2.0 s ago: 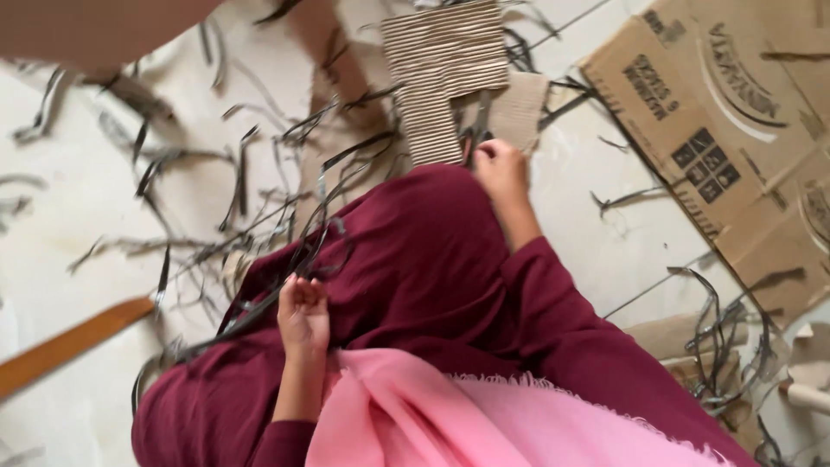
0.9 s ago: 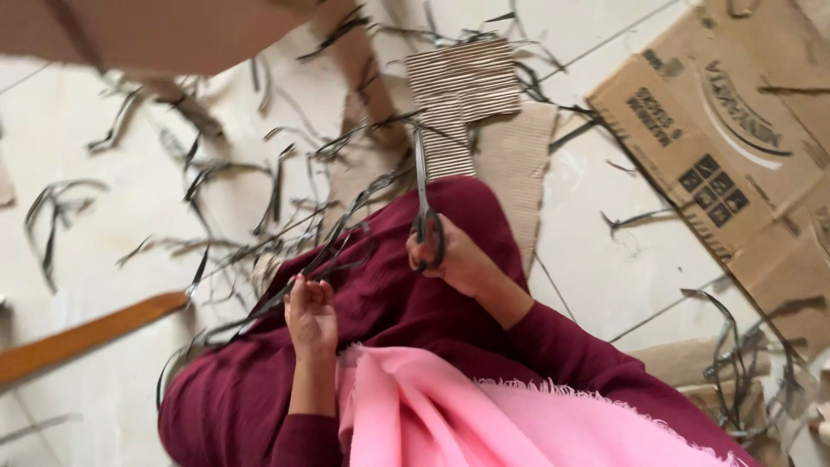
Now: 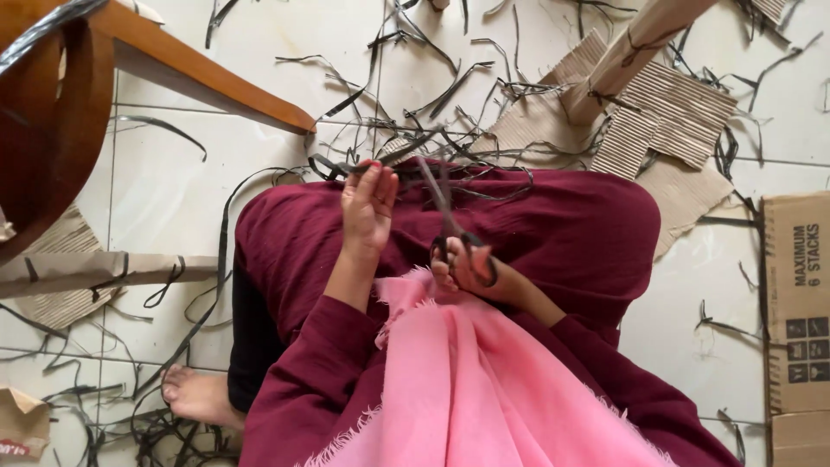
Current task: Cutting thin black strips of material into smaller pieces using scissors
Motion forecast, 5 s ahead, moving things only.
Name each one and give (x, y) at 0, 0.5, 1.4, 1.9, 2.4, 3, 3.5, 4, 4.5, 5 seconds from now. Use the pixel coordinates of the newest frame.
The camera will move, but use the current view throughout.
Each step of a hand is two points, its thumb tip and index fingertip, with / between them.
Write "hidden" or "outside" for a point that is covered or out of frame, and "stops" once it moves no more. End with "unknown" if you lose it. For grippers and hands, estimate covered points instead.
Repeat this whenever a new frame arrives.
black-handled scissors: (449, 223) (439, 213) (450, 208) (446, 211) (447, 208) (483, 197) (463, 203) (464, 197) (464, 173) (517, 155)
thin black plastic strip: (380, 161) (395, 179) (401, 185) (395, 185) (393, 184) (369, 173) (370, 144) (368, 150) (413, 186) (437, 190)
left hand: (376, 167)/(368, 162) (419, 181)/(415, 174) (432, 189)/(425, 181) (429, 193)/(424, 184) (429, 191)/(425, 182) (403, 174)/(397, 170) (386, 158)/(393, 158) (374, 158)/(382, 149) (439, 186)/(443, 179) (412, 182)/(425, 177)
right hand: (490, 250)/(434, 248) (450, 237)/(432, 234) (448, 233)/(458, 237) (457, 233)/(454, 245) (457, 229)/(467, 253) (488, 209)/(471, 230) (462, 219)/(461, 238) (452, 223)/(461, 230) (439, 204)/(452, 198) (477, 190)/(485, 188)

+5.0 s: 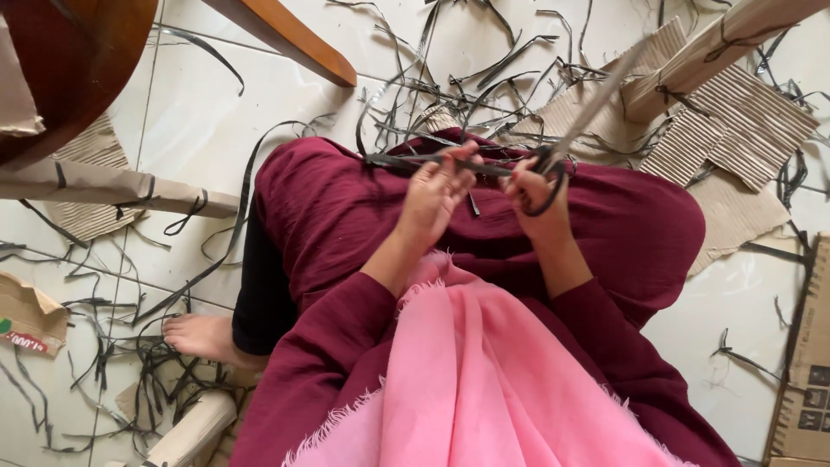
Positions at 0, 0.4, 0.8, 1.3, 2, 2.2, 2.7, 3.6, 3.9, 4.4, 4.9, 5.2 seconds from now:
black-handled scissors: (565, 143) (606, 142) (584, 139) (559, 142) (611, 137) (615, 138) (583, 124) (468, 178) (471, 174) (475, 170) stops
thin black plastic strip: (473, 166) (479, 156) (461, 140) (474, 173) (477, 177) (500, 146) (485, 130) (440, 124) (432, 135) stops
left hand: (450, 153)/(464, 149) (415, 145)/(444, 141) (445, 137)/(461, 117) (476, 165)/(495, 159) (505, 188)/(518, 199) (449, 121)/(476, 116) (423, 131)/(417, 122) (427, 126)/(416, 128) (450, 136)/(434, 131) (460, 141)/(441, 135) stops
right hand: (515, 173)/(523, 172) (553, 159)/(570, 153) (528, 157)/(534, 163) (507, 171)/(518, 170) (560, 153)/(567, 154) (561, 150)/(571, 152) (535, 144)/(553, 147) (469, 199)/(462, 213) (471, 193)/(462, 208) (475, 193)/(464, 204) (474, 191)/(465, 207) (473, 191)/(471, 209)

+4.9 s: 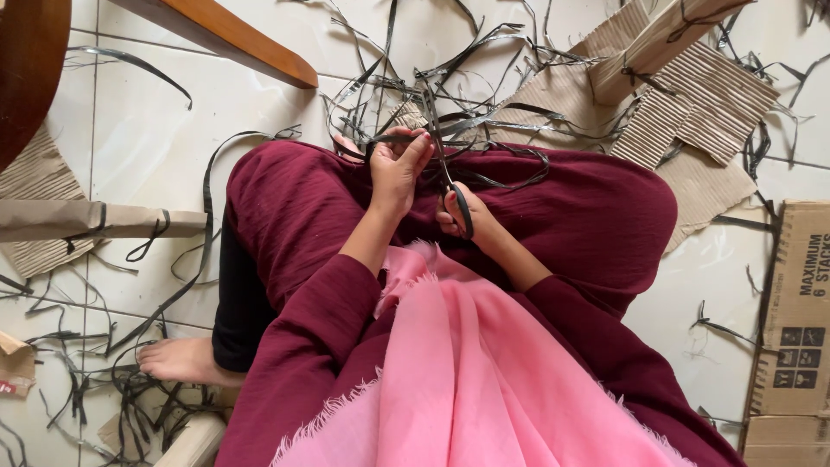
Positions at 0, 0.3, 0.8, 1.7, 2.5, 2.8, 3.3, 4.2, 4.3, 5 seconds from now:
black-handled scissors: (445, 166) (444, 166) (444, 165) (441, 167) (437, 177) (443, 176) (488, 140) (557, 81) stops
thin black plastic strip: (398, 137) (397, 136) (394, 135) (391, 134) (384, 129) (385, 127) (374, 104) (454, 148) (449, 144) (458, 160)
left hand: (426, 134)/(409, 131) (425, 133)/(409, 130) (422, 133)/(407, 129) (420, 134)/(404, 128) (403, 121)/(424, 120) (405, 123)/(416, 131) (366, 116)/(366, 106) (448, 150)/(450, 150) (441, 143)/(445, 144) (454, 155)/(447, 132)
right hand: (447, 187)/(440, 203) (445, 188)/(446, 205) (452, 187)/(448, 207) (443, 194)/(449, 218) (445, 201)/(444, 222) (448, 205)/(453, 218) (476, 157)/(475, 178) (465, 168)/(448, 148) (457, 174)/(443, 149) (467, 151)/(463, 176)

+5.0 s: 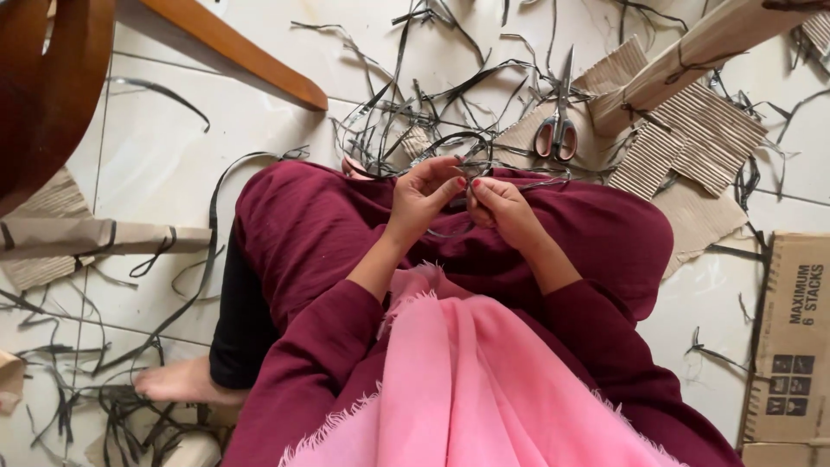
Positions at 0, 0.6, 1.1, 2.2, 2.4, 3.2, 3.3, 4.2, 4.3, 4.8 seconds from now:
thin black plastic strip: (467, 188) (451, 193) (450, 192) (471, 197) (473, 197) (458, 196) (456, 191) (459, 195) (459, 193) (452, 178)
left hand: (464, 183)/(457, 161) (446, 180)/(447, 176) (442, 177)/(445, 174) (458, 181)/(459, 171) (460, 180)/(461, 171) (454, 180)/(453, 175) stops
right hand: (476, 180)/(471, 203) (457, 187)/(451, 185) (454, 189)/(451, 190) (460, 177)/(452, 187) (463, 177)/(454, 186) (455, 186)/(460, 189) (460, 181)/(460, 185) (458, 182)/(458, 172) stops

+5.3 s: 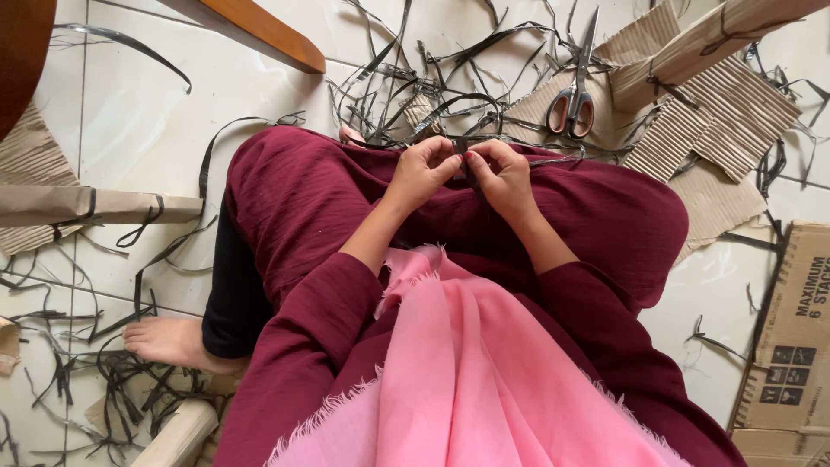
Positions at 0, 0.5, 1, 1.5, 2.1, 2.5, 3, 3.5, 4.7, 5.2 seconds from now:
thin black plastic strip: (464, 161) (466, 163) (474, 163) (476, 164) (465, 152) (465, 167) (457, 159) (456, 156) (451, 148) (457, 157)
left hand: (464, 160)/(462, 158) (457, 154)/(460, 149) (466, 154)/(467, 146) (475, 171)/(470, 151) (470, 159)/(465, 144) (459, 143)/(456, 138) (451, 136)/(447, 132) (458, 146)/(452, 141) (460, 152)/(454, 155) (464, 171)/(454, 173)
right hand: (469, 154)/(467, 151) (473, 147)/(465, 152) (478, 144)/(471, 146) (478, 146)/(474, 145) (469, 156)/(463, 153) (474, 159)/(459, 158) (457, 174)/(459, 156) (468, 162)/(464, 157) stops

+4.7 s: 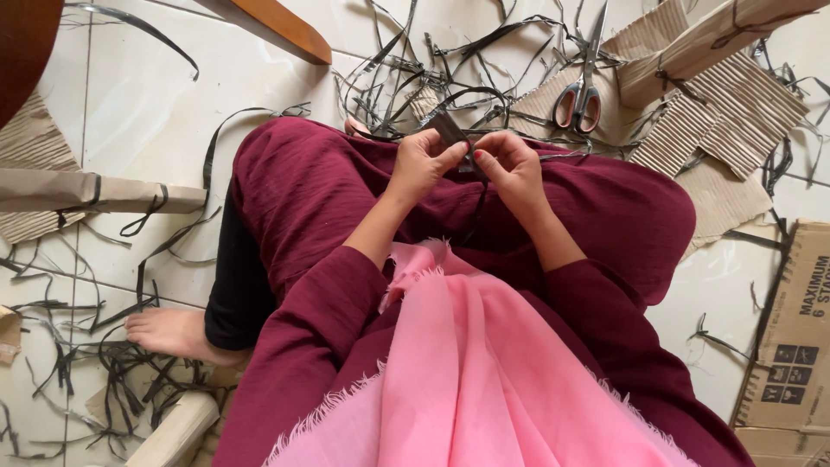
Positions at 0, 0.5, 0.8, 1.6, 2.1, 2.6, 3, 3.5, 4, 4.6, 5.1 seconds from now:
thin black plastic strip: (458, 143) (464, 151) (470, 154) (473, 162) (472, 169) (466, 172) (463, 168) (455, 165) (470, 169) (444, 149) (449, 141)
left hand: (467, 147)/(461, 149) (471, 166)/(461, 168) (465, 148)/(466, 165) (470, 162)/(471, 153) (472, 162)/(473, 149) (467, 160)/(467, 153) (467, 149)/(469, 144) (417, 113)/(419, 116) (460, 168)/(460, 157) (414, 112)/(430, 116) (468, 143)/(453, 106)
right hand: (475, 151)/(476, 143) (476, 151)/(473, 151) (482, 148)/(478, 150) (482, 150)/(481, 144) (472, 158)/(479, 145) (474, 157)/(477, 146) (480, 153)/(480, 155) (481, 163)/(479, 159) (481, 153)/(479, 166) (473, 160)/(476, 140) (490, 150)/(475, 147)

